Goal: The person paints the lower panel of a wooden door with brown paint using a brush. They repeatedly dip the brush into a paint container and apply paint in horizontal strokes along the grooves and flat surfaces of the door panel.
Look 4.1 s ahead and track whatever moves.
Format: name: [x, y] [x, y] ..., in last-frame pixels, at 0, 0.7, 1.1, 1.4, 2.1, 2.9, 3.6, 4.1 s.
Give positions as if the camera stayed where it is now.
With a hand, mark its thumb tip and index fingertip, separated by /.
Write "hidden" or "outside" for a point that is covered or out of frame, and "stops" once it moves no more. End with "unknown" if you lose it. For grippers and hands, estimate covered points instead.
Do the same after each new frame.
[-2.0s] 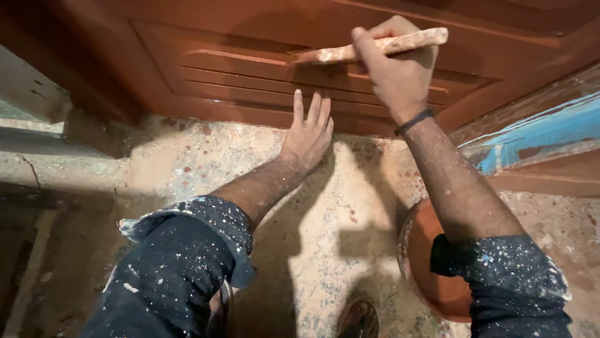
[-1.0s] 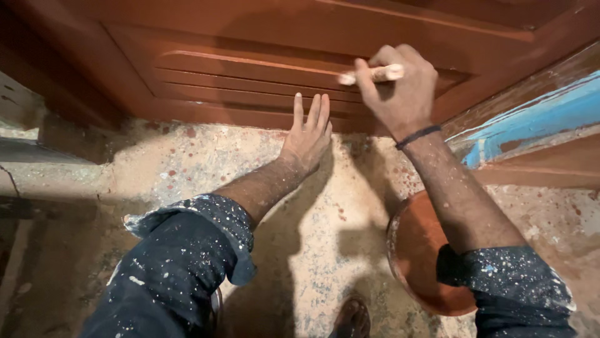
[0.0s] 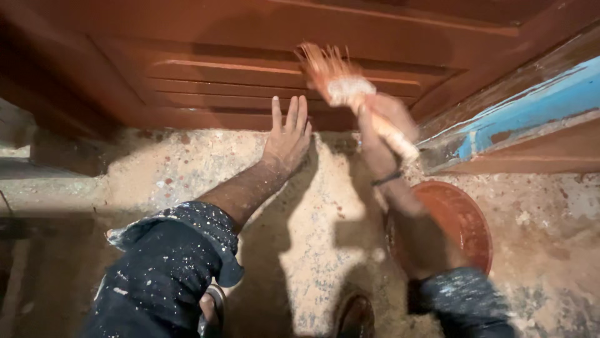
wooden-handled paintbrush: [354, 96] [357, 102] [341, 124] [335, 130] [314, 151] [318, 119] [305, 121] [319, 114]
left hand: [300, 140]/[307, 115] [298, 132]/[297, 111] [294, 140]/[293, 120] [286, 142]/[284, 122] [285, 146]/[285, 124] [268, 140]/[265, 120] [262, 142]/[260, 119] [269, 134]/[266, 111]
right hand: [367, 107]/[370, 100] [362, 141]/[365, 134] [357, 153]/[350, 138] [352, 159]/[342, 144] [329, 166]/[322, 158] [336, 156]/[330, 146] [321, 158]/[316, 148] [336, 154]/[330, 144]

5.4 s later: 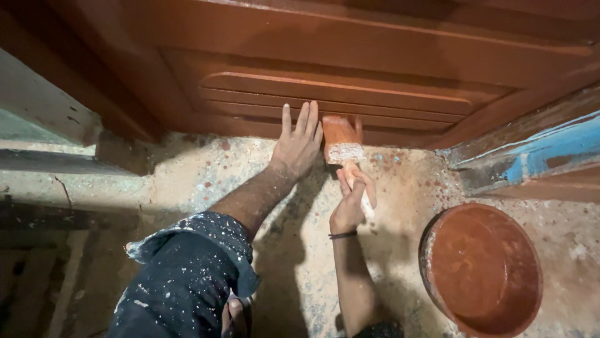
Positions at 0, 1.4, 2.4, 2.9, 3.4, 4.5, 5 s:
wooden-handled paintbrush: [346, 158] [378, 126] [351, 128] [337, 137] [330, 143] [321, 144] [313, 147]
left hand: [315, 143]/[317, 117] [317, 152]/[319, 126] [301, 144]/[303, 122] [299, 144]/[297, 120] [297, 140]/[296, 114] [285, 139]/[285, 109] [280, 143]/[277, 120]
right hand: [361, 176]/[355, 169] [390, 169]/[384, 160] [366, 163]/[360, 155] [351, 157]/[345, 154] [346, 158]/[339, 155] [336, 158]/[331, 151] [326, 153]/[321, 149]

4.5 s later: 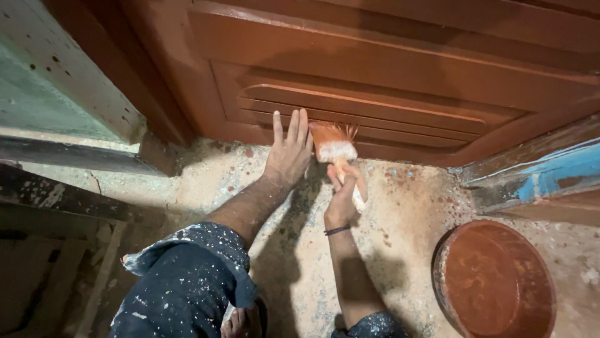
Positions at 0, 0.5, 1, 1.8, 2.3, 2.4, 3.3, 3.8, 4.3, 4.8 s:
wooden-handled paintbrush: [337, 157] [329, 159] [332, 158] [371, 135] [375, 144] [382, 139] [368, 164] [372, 174] [379, 177] [369, 175]
left hand: [304, 150]/[306, 122] [299, 154]/[297, 132] [302, 151]/[300, 126] [313, 156]/[316, 135] [317, 157]/[318, 139] [319, 158]/[323, 137] [326, 163]/[332, 136] [340, 166]/[346, 144] [345, 167]/[346, 149] [333, 171]/[336, 151]
right hand: [352, 171]/[347, 164] [342, 166]/[337, 161] [348, 168]/[342, 163] [383, 170]/[377, 164] [389, 177]/[382, 170] [394, 180]/[388, 171] [386, 185]/[377, 178] [386, 189]/[380, 182] [394, 193]/[386, 189] [383, 190]/[377, 187]

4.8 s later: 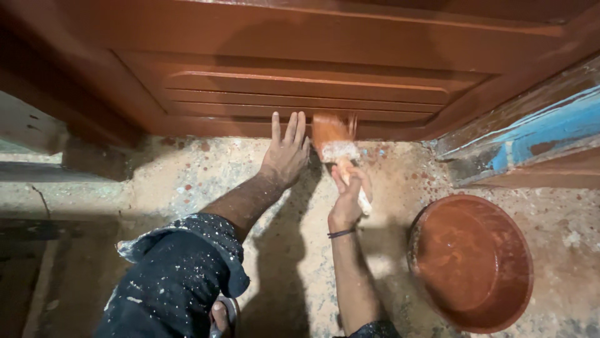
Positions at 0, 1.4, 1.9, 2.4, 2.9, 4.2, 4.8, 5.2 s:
wooden-handled paintbrush: [341, 156] [347, 125] [347, 132] [345, 139] [338, 142] [349, 121] [352, 119] [331, 140]
left hand: [303, 155]/[305, 134] [298, 149]/[300, 129] [300, 151]/[302, 130] [302, 147]/[302, 128] [299, 149]/[298, 125] [303, 155]/[300, 127] [302, 149]/[302, 126] [291, 148]/[291, 124]
right hand: [357, 171]/[350, 168] [363, 166]/[356, 159] [363, 167]/[356, 159] [361, 168]/[351, 164] [357, 163]/[346, 159] [365, 156]/[359, 149] [368, 160]/[361, 153] [350, 158]/[340, 155]

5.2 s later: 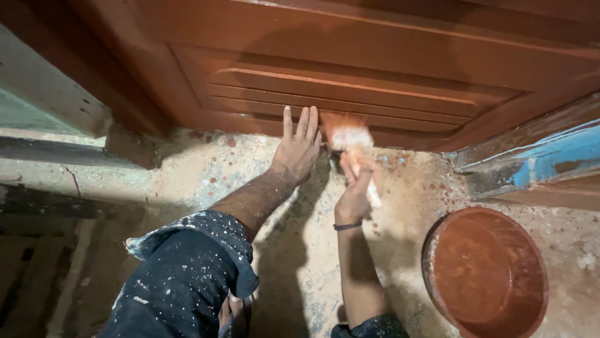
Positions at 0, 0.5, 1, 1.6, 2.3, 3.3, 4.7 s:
wooden-handled paintbrush: [352, 145] [337, 149] [335, 147] [371, 147] [383, 147] [389, 147] [355, 142]
left hand: [311, 150]/[313, 127] [303, 148]/[302, 127] [300, 149]/[298, 127] [305, 148]/[304, 128] [305, 153]/[309, 132] [306, 154]/[307, 133] [288, 159]/[285, 139]
right hand: [369, 164]/[361, 160] [353, 165]/[346, 162] [349, 164]/[347, 162] [376, 162]/[381, 162] [384, 165]/[384, 165] [389, 166]/[393, 166] [356, 158]/[360, 159]

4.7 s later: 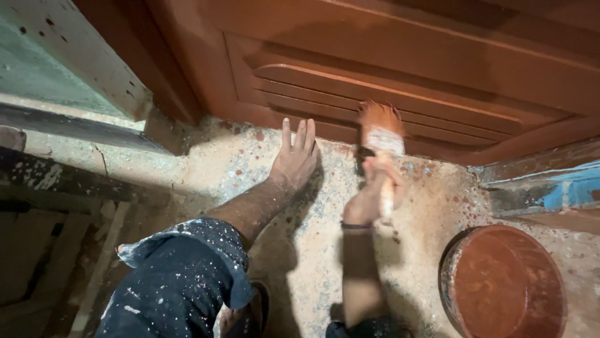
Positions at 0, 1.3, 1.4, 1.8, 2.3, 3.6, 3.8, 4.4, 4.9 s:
wooden-handled paintbrush: [383, 148] [382, 144] [360, 139] [417, 149] [420, 156] [381, 169] [410, 147] [455, 122] [422, 163]
left hand: [311, 158]/[310, 137] [334, 158]/[336, 136] [335, 165]/[334, 145] [337, 164]/[344, 144] [348, 153]/[348, 134] [346, 156]/[350, 135] [350, 158]/[354, 138] [368, 157]/[375, 137] [366, 162]/[370, 136]
right hand: [383, 165]/[387, 166] [388, 165]/[393, 164] [371, 162]/[376, 159] [416, 169]/[424, 170] [421, 173]/[424, 175] [385, 180]/[390, 179] [410, 175]/[418, 175] [491, 142]/[480, 143] [444, 165]/[435, 164]

